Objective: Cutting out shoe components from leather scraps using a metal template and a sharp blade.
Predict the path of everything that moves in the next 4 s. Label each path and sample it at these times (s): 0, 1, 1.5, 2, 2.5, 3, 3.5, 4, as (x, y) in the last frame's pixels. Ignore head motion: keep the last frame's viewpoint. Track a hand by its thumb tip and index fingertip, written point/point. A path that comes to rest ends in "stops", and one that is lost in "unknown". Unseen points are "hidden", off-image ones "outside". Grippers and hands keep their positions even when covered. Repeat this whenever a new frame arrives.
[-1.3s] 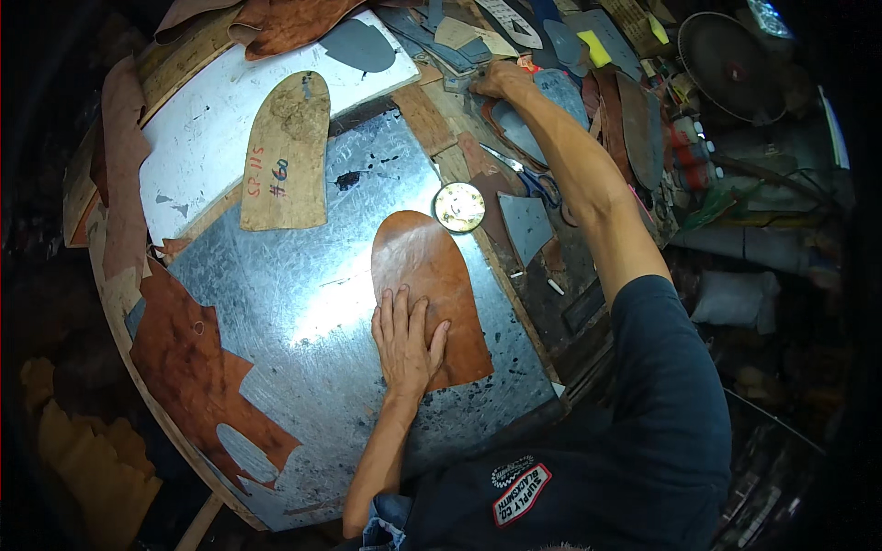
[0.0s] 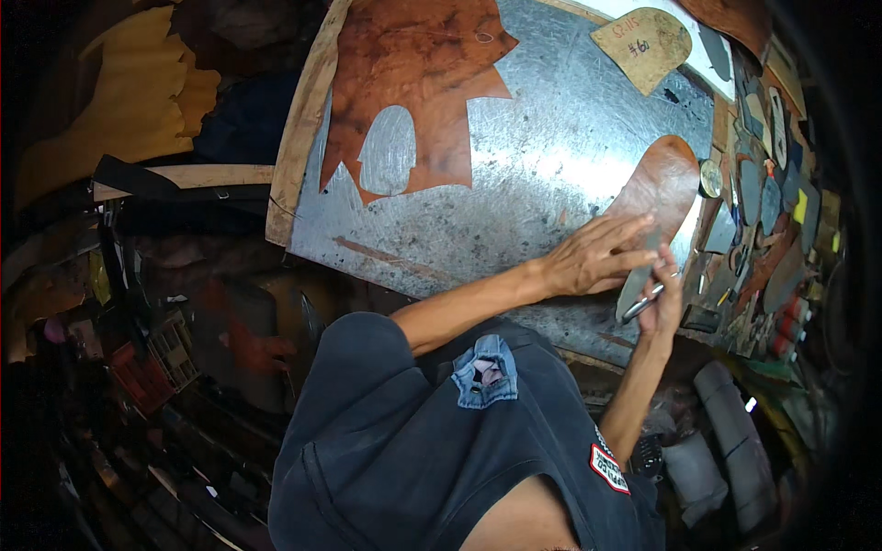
large brown leather scrap with cutout: (413, 76) (413, 76) (423, 67) (425, 69) (415, 68) (423, 69) (515, 127) (497, 122)
grey oval template: (638, 280) (546, 289) (626, 271) (645, 240) stops
slim metal cutting knife: (642, 303) (546, 326) (618, 329) (616, 263) (481, 206) (495, 208) (550, 282) (709, 240)
left hand: (620, 277)/(650, 248) (369, 67)/(335, 50) (370, 54)/(341, 33) (357, 58)/(338, 35) (353, 55)/(327, 50) (370, 68)/(377, 62) (427, 117)/(423, 124) (486, 174)/(477, 131)
right hand: (660, 260)/(661, 244) (546, 297)/(548, 299) (629, 295)/(626, 286) (601, 242)/(605, 243) (452, 183)/(473, 162) (485, 176)/(489, 180) (538, 267)/(542, 268) (705, 230)/(720, 246)

